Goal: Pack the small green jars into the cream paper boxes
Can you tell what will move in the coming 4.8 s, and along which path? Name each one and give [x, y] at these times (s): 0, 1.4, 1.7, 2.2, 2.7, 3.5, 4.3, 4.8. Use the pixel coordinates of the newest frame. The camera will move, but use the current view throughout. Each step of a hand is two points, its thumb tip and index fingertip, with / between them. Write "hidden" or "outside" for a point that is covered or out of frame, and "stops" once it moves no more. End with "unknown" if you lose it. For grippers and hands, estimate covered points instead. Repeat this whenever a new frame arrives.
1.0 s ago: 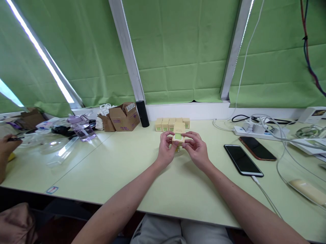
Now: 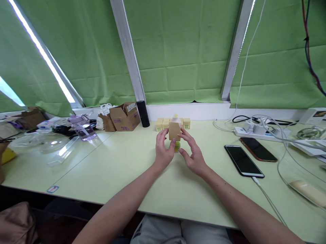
cream paper box: [175, 131] [172, 137] [178, 146] [179, 146] [179, 149] [181, 151] stops
small green jar: [177, 146] [182, 146] [188, 145] [188, 144] [189, 144] [187, 134] [182, 142] [181, 145]
left hand: [175, 139]/[170, 129] [171, 141]/[166, 132] [176, 149]/[173, 139] [175, 141]/[175, 140] [174, 143]/[175, 136] [173, 147]/[177, 137] stops
right hand: [180, 148]/[177, 135] [186, 149]/[184, 140] [193, 148]/[190, 141] [192, 147]/[190, 143] [191, 147]/[190, 143] [188, 139]/[190, 130] [186, 145]/[184, 139] [185, 147]/[183, 146]

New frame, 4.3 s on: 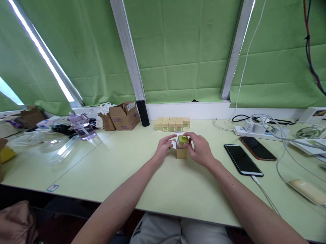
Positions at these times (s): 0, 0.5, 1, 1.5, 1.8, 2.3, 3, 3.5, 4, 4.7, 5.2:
left hand: [173, 147]/[177, 137] [173, 147]/[178, 137] [173, 147]/[178, 137] [173, 147]/[178, 137] [174, 146]/[178, 136] [174, 144]/[178, 137] [182, 143]/[177, 137] stops
right hand: [186, 144]/[184, 138] [185, 146]/[183, 145] [184, 144]/[182, 146] [185, 144]/[182, 146] [186, 142]/[182, 144] [195, 139]/[191, 136] [191, 140]/[192, 136] [189, 141]/[190, 136] [185, 142]/[188, 137] stops

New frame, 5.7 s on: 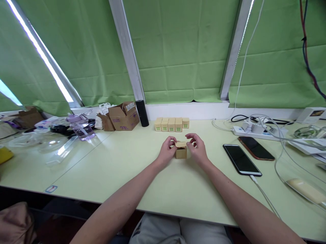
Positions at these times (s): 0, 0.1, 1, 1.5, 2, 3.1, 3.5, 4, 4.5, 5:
cream paper box: [181, 150] [181, 151] [181, 151] [180, 151] [181, 149] [183, 146] [189, 136] [188, 130] [187, 127] [185, 125]
left hand: [180, 146]/[176, 143] [180, 146]/[176, 143] [179, 143]/[176, 142] [180, 147]/[176, 142] [177, 143]/[174, 140] [172, 148]/[173, 141] stops
right hand: [187, 143]/[186, 138] [187, 143]/[186, 139] [187, 148]/[186, 149] [187, 150]/[187, 152] [191, 147]/[188, 143] [187, 152]/[186, 142] [190, 140]/[193, 133] [190, 133]/[192, 128] unknown

